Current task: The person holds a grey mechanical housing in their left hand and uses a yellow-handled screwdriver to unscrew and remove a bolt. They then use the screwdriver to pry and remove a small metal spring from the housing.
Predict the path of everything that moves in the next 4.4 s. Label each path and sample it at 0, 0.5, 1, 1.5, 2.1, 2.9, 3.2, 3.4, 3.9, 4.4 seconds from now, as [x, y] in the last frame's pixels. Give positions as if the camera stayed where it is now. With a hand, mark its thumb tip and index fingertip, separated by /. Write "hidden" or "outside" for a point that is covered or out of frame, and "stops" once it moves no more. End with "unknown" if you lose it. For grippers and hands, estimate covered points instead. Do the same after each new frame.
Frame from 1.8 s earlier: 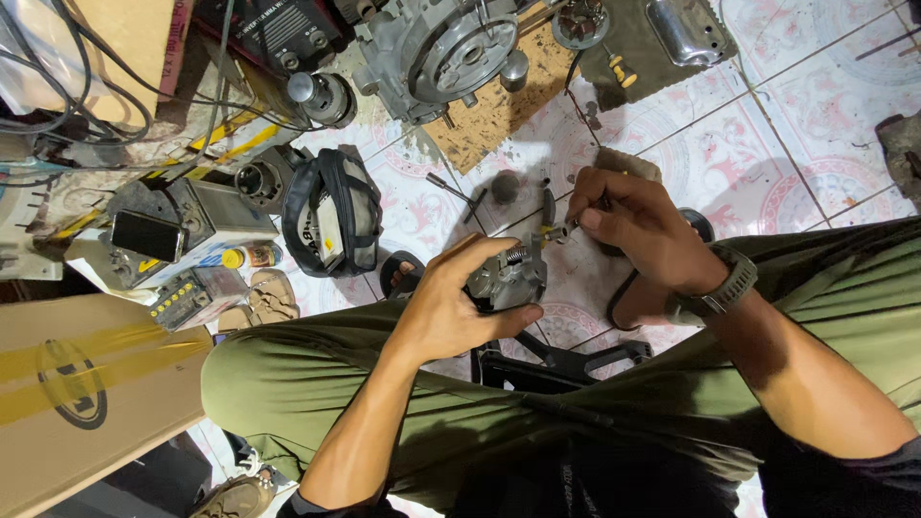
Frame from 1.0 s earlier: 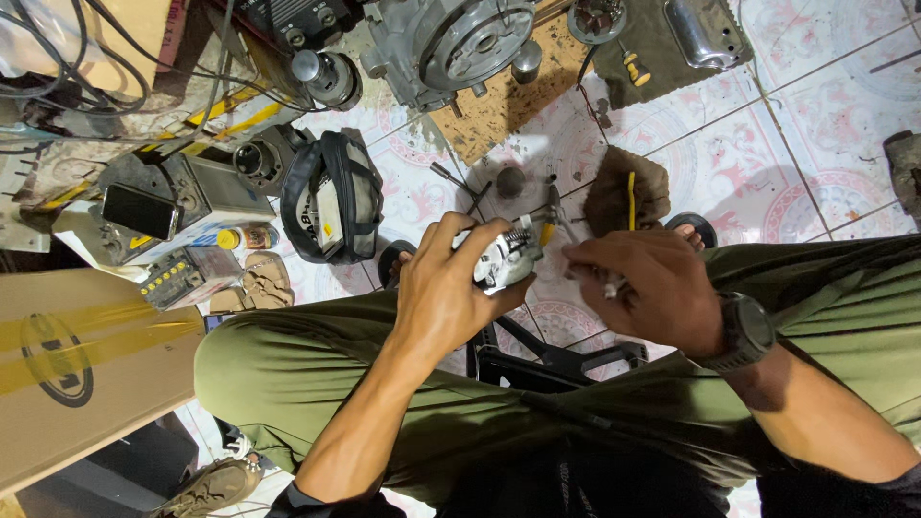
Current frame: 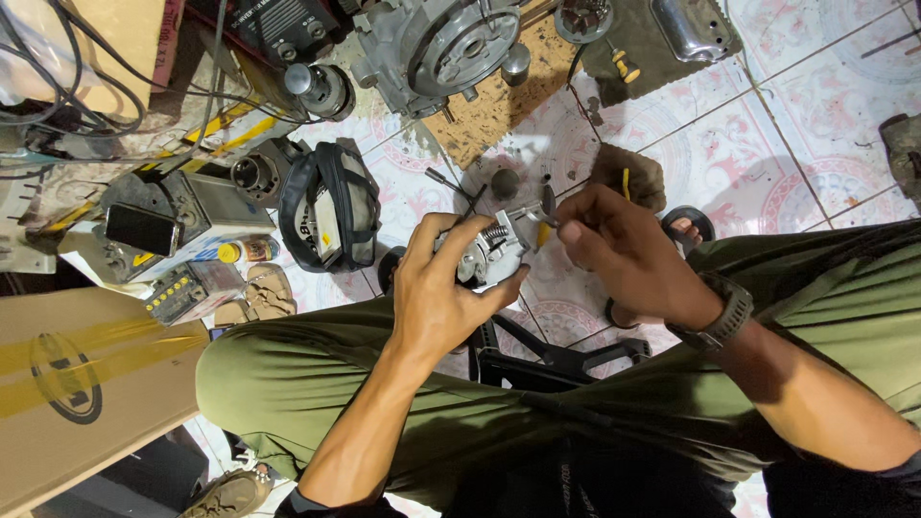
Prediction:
grey metal housing with spring and bolt: [491, 252] [499, 255] [495, 254] [494, 256] [497, 255] [510, 274] [497, 259] [493, 257] [505, 258] [503, 264]
silver wrench: [567, 230] [570, 230] [575, 240] [575, 238] [571, 236] [585, 200] [556, 259] [601, 207] [588, 257] [580, 260]
left hand: [517, 270]/[491, 225] [530, 274]/[499, 228] [525, 275]/[495, 228] [521, 277]/[495, 226] [520, 277]/[495, 229] [538, 289]/[513, 245] [528, 271]/[498, 231] [524, 272]/[493, 229] [531, 287]/[509, 233] [525, 296]/[504, 239]
right hand: [567, 223]/[555, 225] [567, 233]/[546, 191] [570, 243]/[562, 207] [571, 237]/[560, 223] [580, 235]/[556, 225] [607, 191]/[579, 183] [555, 235]/[554, 224] [604, 196]/[657, 156] [585, 263]/[583, 250] [580, 266]/[564, 241]

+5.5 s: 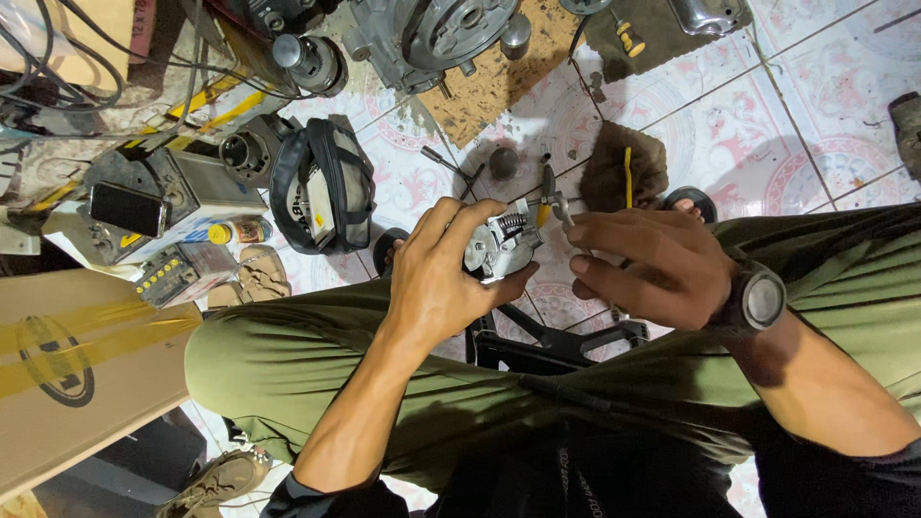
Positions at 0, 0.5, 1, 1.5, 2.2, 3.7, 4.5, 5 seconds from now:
silver wrench: [578, 245] [613, 220] [651, 148] [594, 247] [624, 158] [617, 222] [581, 254] [618, 183]
left hand: [527, 273]/[502, 210] [519, 268]/[500, 209] [523, 267]/[495, 202] [518, 263]/[486, 193] [521, 261]/[510, 207] [500, 271]/[503, 201] [505, 256]/[495, 197] [496, 265]/[503, 204]
right hand: [570, 270]/[570, 270] [618, 247]/[594, 210] [674, 121]/[641, 151] [577, 268]/[590, 243] [625, 141]/[596, 182] [610, 230]/[602, 213] [557, 273]/[582, 256] [628, 175]/[606, 180]

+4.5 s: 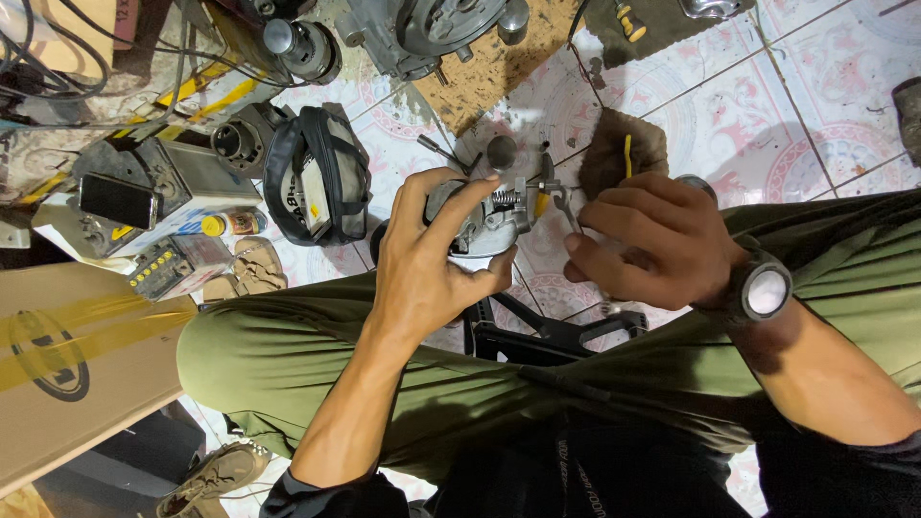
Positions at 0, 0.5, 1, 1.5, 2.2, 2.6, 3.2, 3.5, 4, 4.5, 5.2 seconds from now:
silver wrench: [581, 242] [620, 168] [611, 241] [563, 243] [617, 155] [593, 246] [626, 184] [663, 138] [583, 242] [624, 151] [596, 232]
left hand: [504, 245]/[492, 183] [494, 255]/[501, 191] [501, 243]/[498, 182] [499, 242]/[491, 182] [506, 258]/[513, 196] [512, 242]/[496, 183] [504, 250]/[503, 189] [506, 251]/[503, 189] [505, 244]/[499, 184] [511, 252]/[514, 194] [499, 243]/[504, 186]
right hand: [557, 262]/[583, 244] [630, 159]/[607, 166] [602, 263]/[603, 231] [554, 248]/[554, 248] [624, 133]/[603, 176] [573, 260]/[585, 239] [626, 184]/[608, 171] [667, 128]/[644, 140] [559, 251]/[568, 232] [632, 125]/[598, 178] [577, 232]/[581, 220]

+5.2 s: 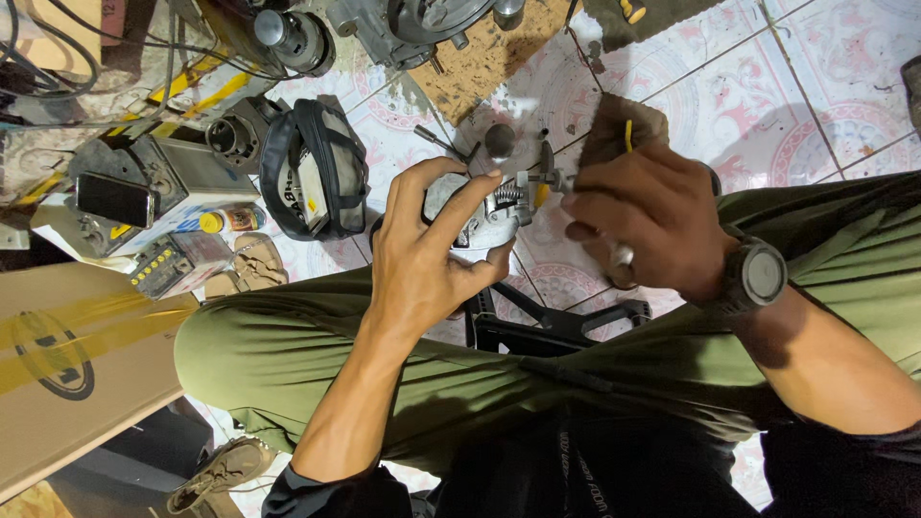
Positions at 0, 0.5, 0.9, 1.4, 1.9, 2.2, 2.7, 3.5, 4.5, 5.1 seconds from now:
silver wrench: [591, 220] [641, 123] [594, 230] [555, 231] [626, 182] [601, 151] [591, 232] [645, 120] [617, 142] [600, 230]
right hand: [572, 220]/[575, 208] [639, 106]/[628, 136] [571, 246]/[580, 218] [547, 234]/[547, 232] [597, 188]/[587, 193] [602, 129]/[592, 183] [558, 229]/[573, 210] [640, 115]/[621, 148] [611, 131]/[597, 163] [566, 228]/[575, 207]

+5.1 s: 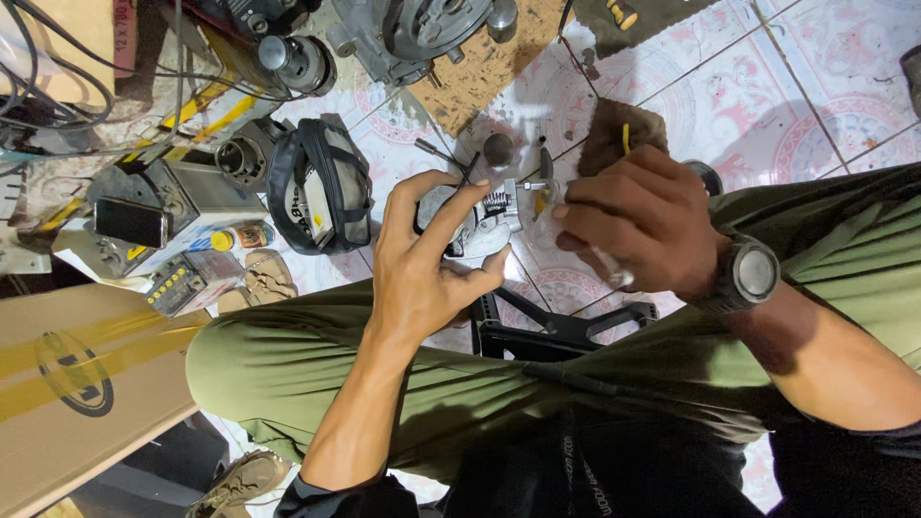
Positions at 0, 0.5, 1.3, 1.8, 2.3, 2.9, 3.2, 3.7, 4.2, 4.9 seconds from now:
silver wrench: [587, 236] [609, 191] [568, 241] [612, 175] [610, 227] [553, 245] [607, 154] [634, 209] [566, 240] [644, 181]
right hand: [554, 235]/[562, 214] [588, 191]/[577, 185] [546, 236]/[552, 227] [591, 178]/[578, 184] [574, 215]/[580, 209] [542, 231]/[536, 225] [598, 151]/[587, 179] [597, 204]/[594, 189] [543, 233]/[546, 215] [617, 181]/[599, 173]

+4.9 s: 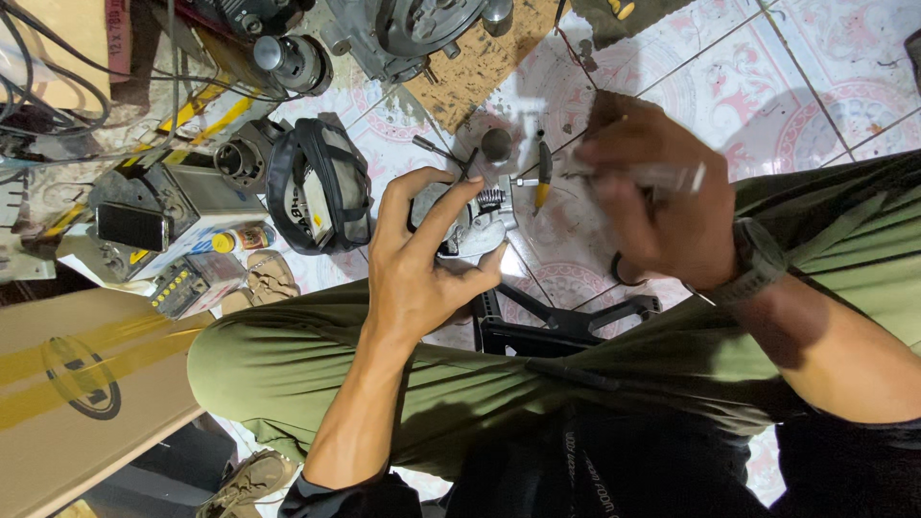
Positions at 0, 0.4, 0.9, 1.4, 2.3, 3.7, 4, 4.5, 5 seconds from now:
silver wrench: [636, 174] [557, 236] [614, 125] [562, 230] [637, 140] [634, 194] [568, 235] [603, 190] [617, 225]
right hand: [608, 175]/[591, 167] [537, 225]/[532, 210] [610, 114]/[585, 147] [539, 230]/[541, 212] [628, 139]/[596, 128] [601, 179]/[584, 172] [536, 238]/[544, 211] [575, 185]/[567, 208] [577, 214]/[577, 200]

